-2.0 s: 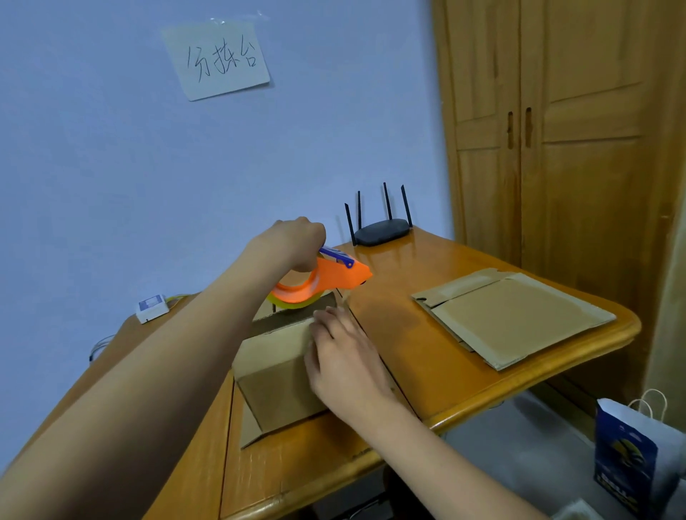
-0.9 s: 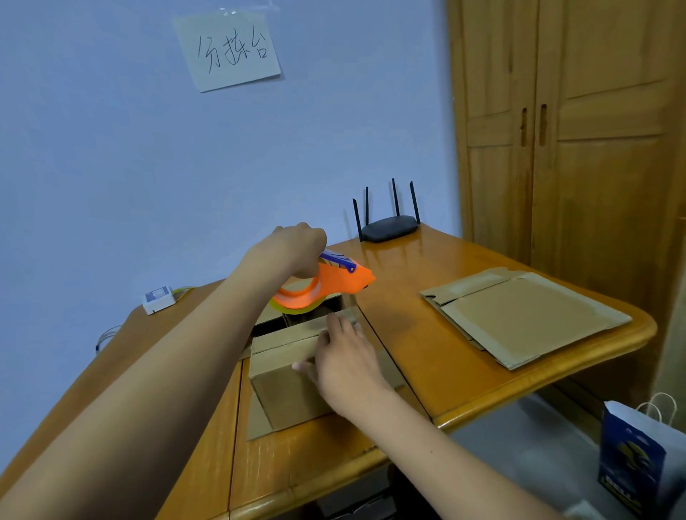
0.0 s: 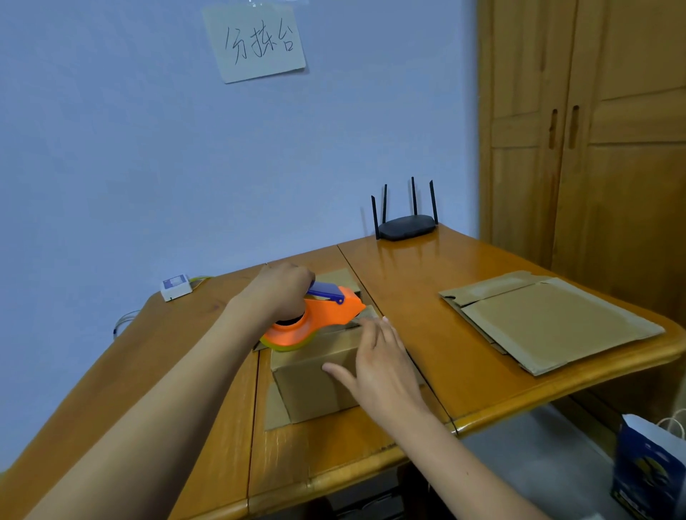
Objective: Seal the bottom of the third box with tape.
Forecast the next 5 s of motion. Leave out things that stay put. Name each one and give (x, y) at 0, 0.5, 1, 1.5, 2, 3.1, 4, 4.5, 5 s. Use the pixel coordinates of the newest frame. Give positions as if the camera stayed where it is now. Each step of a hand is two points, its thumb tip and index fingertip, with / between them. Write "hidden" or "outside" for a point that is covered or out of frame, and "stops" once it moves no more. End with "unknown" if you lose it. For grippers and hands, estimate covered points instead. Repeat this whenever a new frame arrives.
orange tape dispenser with tape roll: (309, 315) (310, 317) (308, 316) (300, 314) (296, 314) (266, 343) (262, 344) (224, 372) (238, 379)
left hand: (292, 292)/(309, 285) (295, 292)/(309, 285) (287, 292)/(304, 287) (284, 296)/(299, 282) (274, 295)/(291, 284) (248, 328)/(260, 313) (248, 334)/(259, 316) (203, 370)/(211, 356) (226, 378)/(230, 359)
right hand: (324, 365)/(364, 328) (324, 360)/(356, 315) (324, 360)/(357, 311) (325, 361)/(357, 309) (326, 362)/(359, 311) (291, 376)/(313, 311) (291, 377)/(304, 322) (288, 379)/(289, 325) (262, 381)/(274, 329)

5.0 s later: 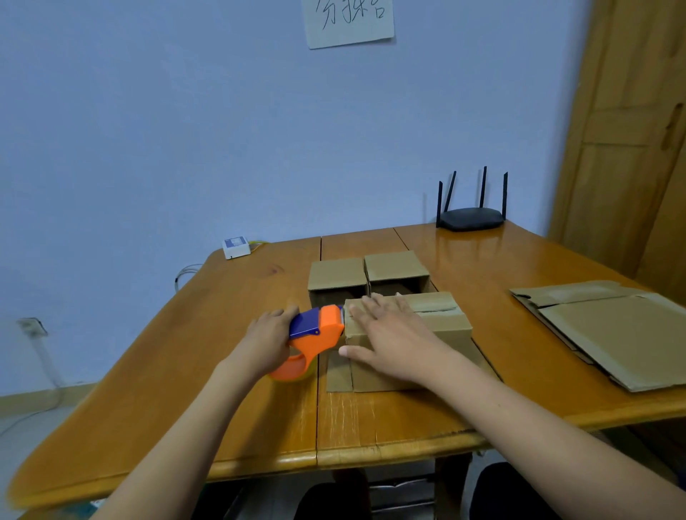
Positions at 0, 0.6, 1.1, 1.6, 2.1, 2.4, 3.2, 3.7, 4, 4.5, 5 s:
orange tape dispenser with tape roll: (308, 340) (293, 335) (286, 356) (284, 356) (299, 355) (309, 354) (265, 348) (276, 366) stops
left hand: (296, 338)/(302, 320) (282, 337)/(285, 323) (277, 348)/(284, 327) (278, 346)/(288, 322) (292, 346)/(303, 319) (298, 342)/(313, 319) (245, 334)/(251, 335) (255, 356)/(250, 355) (353, 285)/(340, 285) (356, 308)/(369, 314) (369, 299)/(349, 310)
right hand: (340, 345)/(350, 299) (339, 345)/(344, 297) (339, 350)/(336, 293) (348, 354)/(336, 293) (347, 353)/(334, 309) (347, 354)/(334, 309) (350, 355)/(334, 308) (349, 355)/(333, 304) (348, 358)/(348, 293) (433, 268)/(447, 250) (403, 298)/(441, 296)

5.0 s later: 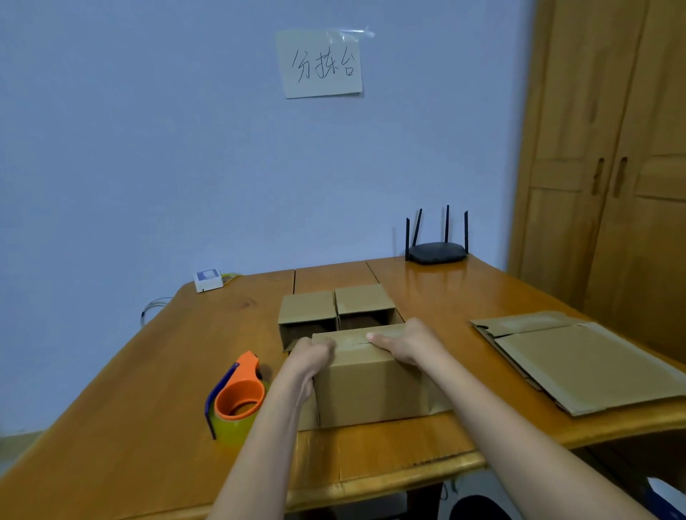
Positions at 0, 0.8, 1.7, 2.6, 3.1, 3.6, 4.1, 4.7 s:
smaller brown cardboard box: (370, 377) (372, 379) (369, 351) (370, 384) (372, 387) (373, 382) (381, 380) (452, 289)
left hand: (336, 332)/(318, 343) (320, 340)/(324, 345) (322, 346)/(307, 330) (343, 435)/(312, 397) (348, 427)/(315, 388) (321, 396)/(314, 367) (349, 383)/(333, 360) (441, 287)/(407, 271)
right hand: (367, 330)/(404, 328) (411, 327)/(413, 344) (406, 311)/(423, 322) (415, 399)/(421, 347) (406, 391)/(418, 340) (430, 400)/(425, 400) (424, 343)/(426, 351) (487, 259)/(482, 273)

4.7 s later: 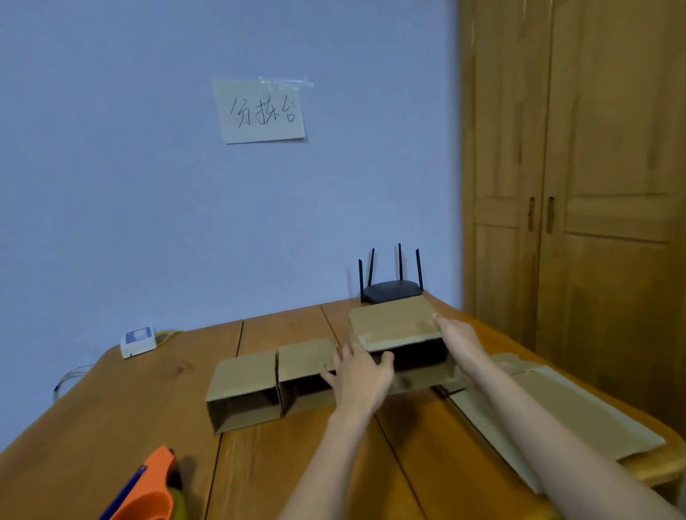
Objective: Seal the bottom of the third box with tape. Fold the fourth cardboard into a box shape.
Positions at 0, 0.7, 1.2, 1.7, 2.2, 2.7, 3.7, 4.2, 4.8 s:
smaller brown cardboard box: (401, 343) (377, 350) (379, 362) (398, 363) stops
larger brown cardboard box: (557, 416) (557, 416) (557, 416) (537, 421) (532, 422) (562, 379) (322, 410) (325, 443) (332, 454)
left hand: (385, 347)/(350, 329) (369, 364)/(345, 343) (389, 351)/(370, 332) (506, 395)/(479, 379) (516, 422)/(490, 397) (489, 354)/(462, 323) (252, 388)/(246, 375) (254, 425)/(244, 403) (240, 413)/(215, 399)
right hand: (431, 311)/(430, 323) (401, 338)/(408, 343) (430, 340)/(445, 328) (547, 385)/(563, 369) (582, 403)/(591, 397) (566, 327)/(593, 322) (387, 366)/(389, 349) (386, 398)/(386, 381) (382, 401)/(378, 384)

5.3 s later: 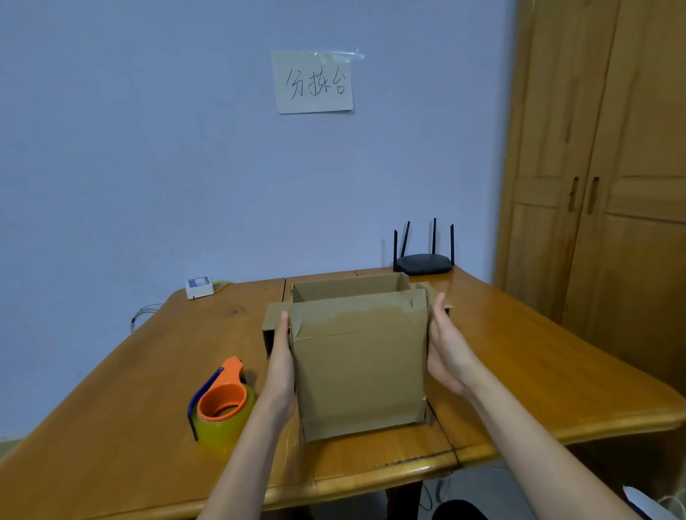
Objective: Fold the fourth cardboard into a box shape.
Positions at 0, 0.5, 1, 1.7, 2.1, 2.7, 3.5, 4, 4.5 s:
left hand: (290, 316)/(325, 316) (281, 309)/(315, 310) (291, 305)/(323, 310) (297, 320)/(320, 322) (310, 324)/(306, 302) (302, 320)/(305, 306) (304, 322)/(297, 305) (294, 315)/(318, 323) (306, 326)/(304, 310)
right hand: (437, 293)/(397, 298) (413, 299)/(390, 305) (414, 293)/(388, 300) (414, 298)/(387, 309) (416, 302)/(388, 314) (411, 298)/(387, 309) (403, 312)/(402, 296) (412, 299)/(392, 310) (437, 292)/(397, 303)

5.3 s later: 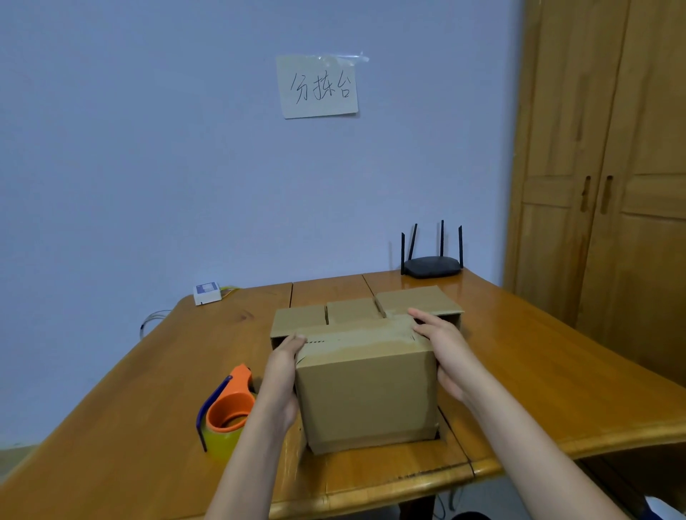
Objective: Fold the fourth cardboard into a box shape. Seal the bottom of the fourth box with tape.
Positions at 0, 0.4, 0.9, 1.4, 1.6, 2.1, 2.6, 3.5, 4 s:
larger brown cardboard box: (367, 385) (367, 385) (366, 387) (355, 400) (360, 394) (361, 390) (362, 398) (350, 402) (350, 402)
left hand: (304, 334)/(301, 328) (307, 334)/(303, 331) (311, 336)/(317, 337) (305, 357)/(312, 351) (312, 347)/(317, 346) (312, 351)/(318, 349) (312, 352)/(307, 348) (256, 304)/(243, 292) (206, 377)/(190, 370)
right hand: (415, 324)/(403, 307) (410, 323)/(402, 309) (411, 330)/(402, 317) (402, 341)/(396, 331) (404, 339)/(400, 331) (404, 339)/(400, 333) (406, 338)/(399, 332) (300, 293)/(320, 282) (241, 387)/(246, 381)

